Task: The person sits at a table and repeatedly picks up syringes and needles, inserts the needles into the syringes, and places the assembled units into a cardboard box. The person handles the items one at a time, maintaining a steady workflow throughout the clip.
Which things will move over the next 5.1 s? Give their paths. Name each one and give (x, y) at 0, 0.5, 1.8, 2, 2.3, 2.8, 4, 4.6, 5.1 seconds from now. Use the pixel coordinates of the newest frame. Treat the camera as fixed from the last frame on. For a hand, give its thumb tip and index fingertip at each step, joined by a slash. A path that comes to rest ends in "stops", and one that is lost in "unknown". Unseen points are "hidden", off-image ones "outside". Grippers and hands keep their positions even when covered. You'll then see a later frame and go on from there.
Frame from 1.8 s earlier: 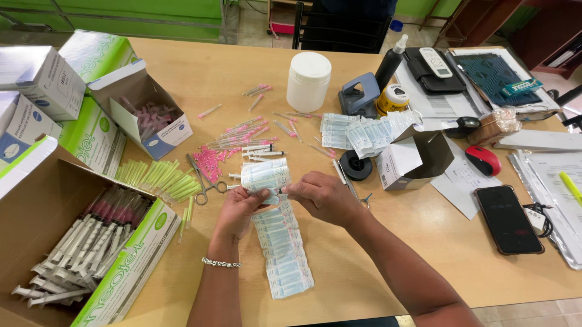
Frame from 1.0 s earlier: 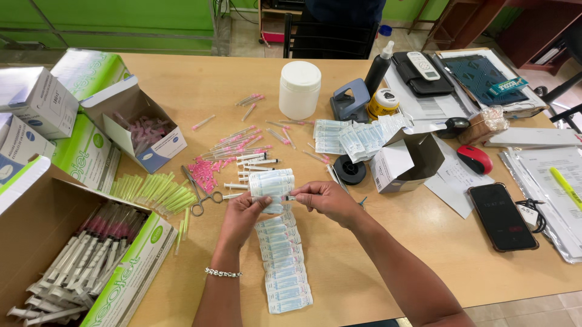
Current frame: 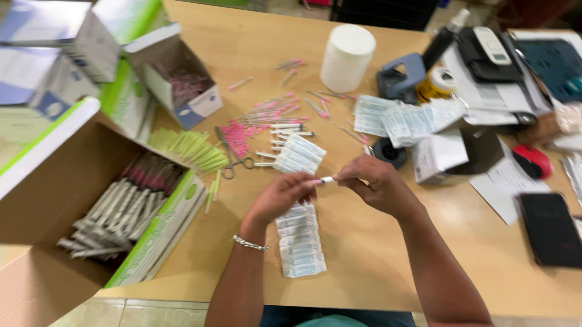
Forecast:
blister strip of packaged needles: (296, 213) (298, 220) (308, 206) (302, 206) (298, 215) (295, 214) (306, 200) (312, 198) (303, 191)
small plastic syringe: (331, 179) (332, 160) hidden hidden hidden hidden hidden hidden hidden
left hand: (313, 183)/(319, 181) (312, 172)/(304, 162) (308, 171)/(299, 158) (301, 171)/(291, 157) (292, 175)/(284, 164) (296, 180)/(287, 171) (305, 178)/(298, 170) (314, 177)/(307, 170) (293, 163)/(293, 162)
right hand: (340, 181)/(339, 179) (337, 160)/(334, 154) (100, 229)/(102, 229) (131, 217)/(140, 205) (305, 160)/(306, 151) (309, 181)/(316, 165) (326, 164)/(332, 161) (323, 165)/(322, 170) (368, 174)/(375, 168)

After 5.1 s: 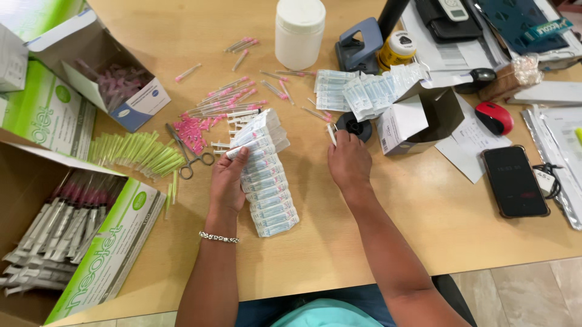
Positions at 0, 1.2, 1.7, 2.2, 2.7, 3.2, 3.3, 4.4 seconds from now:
blister strip of packaged needles: (265, 174) (271, 189) (278, 188) (278, 188) (278, 188) (271, 186) (276, 185) (268, 188)
small plastic syringe: (332, 135) (301, 152) (319, 130) (450, 265) (319, 143) (295, 149) (298, 147) (277, 151)
left hand: (247, 147)/(248, 146) (259, 150)/(256, 148) (260, 154)/(203, 135) unknown
right hand: (332, 146)/(338, 139) (281, 151)/(292, 146) (321, 139)/(318, 118) (434, 230)/(441, 230) (312, 147)/(314, 141) (279, 157)/(285, 160) (277, 153)/(283, 154) (278, 157)/(272, 151)

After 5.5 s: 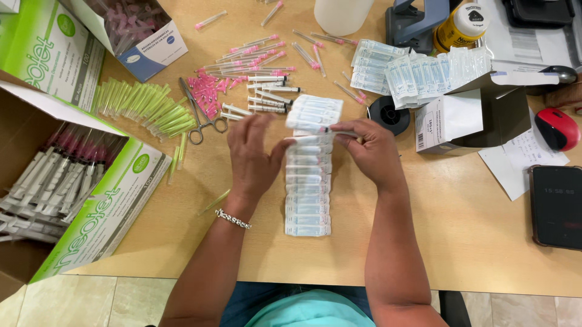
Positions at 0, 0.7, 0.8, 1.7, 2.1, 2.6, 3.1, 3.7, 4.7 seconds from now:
blister strip of packaged needles: (309, 167) (280, 170) (280, 169) (284, 172) (287, 188) (283, 175) (283, 176) (284, 171) (324, 170)
small plastic syringe: (338, 132) (329, 137) (339, 133) (310, 145) (205, 157) hidden hidden hidden hidden
left hand: (293, 139)/(266, 112) (251, 121)/(253, 125) (255, 122)/(247, 121) (296, 146)/(291, 139) (274, 134)/(272, 127) (275, 134)/(265, 115) (251, 118)/(238, 104) (255, 124)/(242, 113) (320, 165)/(313, 158)
right hand: (333, 138)/(332, 128) (332, 136)/(326, 134) (341, 131)/(335, 128) (313, 144)/(303, 144) (208, 162)/(199, 147) (28, 243)/(39, 206) (303, 88)/(306, 77) (298, 102)/(311, 91) (349, 115)/(362, 101)

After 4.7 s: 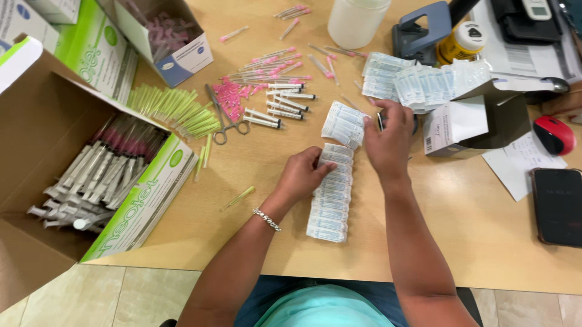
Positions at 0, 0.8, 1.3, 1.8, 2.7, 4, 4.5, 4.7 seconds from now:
blister strip of packaged needles: (336, 173) (320, 176) (321, 176) (322, 178) (312, 172) stops
small plastic syringe: (380, 121) (363, 139) (353, 150) (350, 152) (333, 151) (350, 141) (349, 144) (346, 145)
left hand: (331, 169)/(325, 162) (315, 152)/(315, 149) (325, 143)/(323, 139) (327, 147)/(326, 147) (309, 136)/(312, 139) (316, 138)/(318, 140) (306, 132)/(312, 138) (307, 133)/(312, 139)
right hand: (360, 122)/(371, 109) (302, 127)/(303, 113) (336, 140)/(338, 139) (335, 145)/(334, 143) (333, 154)/(331, 146) (356, 143)/(351, 140) (354, 145)/(349, 142) (351, 146)/(346, 145)

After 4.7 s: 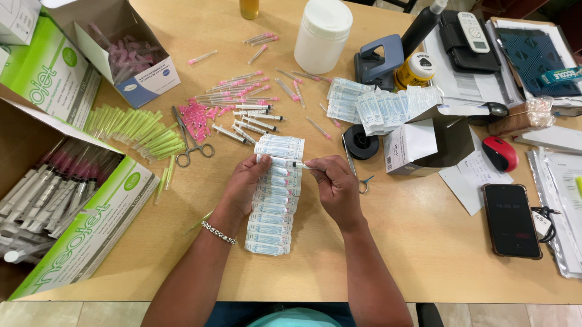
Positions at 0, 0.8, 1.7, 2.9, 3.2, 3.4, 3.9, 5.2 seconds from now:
blister strip of packaged needles: (275, 195) (274, 194) (285, 197) (282, 201) (278, 199) (277, 201) (279, 197) (290, 177)
small plastic syringe: (307, 166) (328, 154) hidden (315, 173) (312, 174) (312, 176) (351, 163) hidden
left hand: (272, 155)/(278, 160) (266, 154)/(273, 156) (276, 163)/(280, 163) (285, 165)/(283, 168) (280, 166)/(280, 169) (282, 171)/(283, 172) (268, 156)/(271, 156) (279, 157)/(286, 161)
right hand: (312, 167)/(307, 166) (332, 159)/(325, 156) (316, 160)/(311, 156) (316, 173)/(313, 171) (308, 173)/(306, 169) (311, 172)/(311, 172) (353, 164)/(356, 160) outside

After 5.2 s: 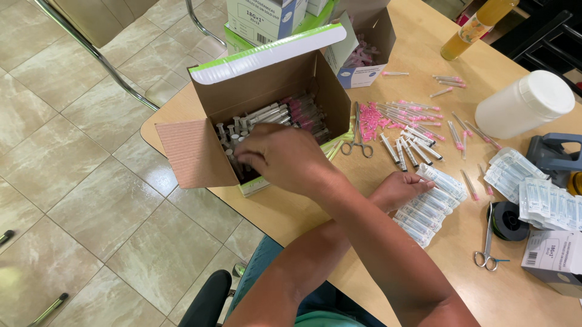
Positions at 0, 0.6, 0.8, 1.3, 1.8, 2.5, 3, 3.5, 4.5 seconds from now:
blister strip of packaged needles: (429, 207) (430, 206) (429, 207) (429, 206) (429, 203) (420, 227) (405, 250) (426, 225) (409, 214)
small plastic syringe: (401, 154) (401, 154) (401, 154) (401, 154) (401, 154) (401, 154) (401, 154) (418, 173) (460, 219)
left hand: (432, 185)/(432, 191) (429, 185)/(430, 192) (429, 187)/(431, 193) (430, 185)/(431, 192) (429, 188)/(431, 185) (441, 202)/(437, 195) (421, 220)/(411, 216) (440, 213)/(433, 207) (426, 197)/(425, 194)
right hand: (242, 159)/(240, 158) (241, 151)/(228, 134) (240, 148)/(229, 138) (238, 133)/(236, 123) (276, 127)/(272, 122) (447, 205)/(445, 212) (427, 165)/(426, 166) (442, 162)/(448, 157) (450, 214)/(451, 211)

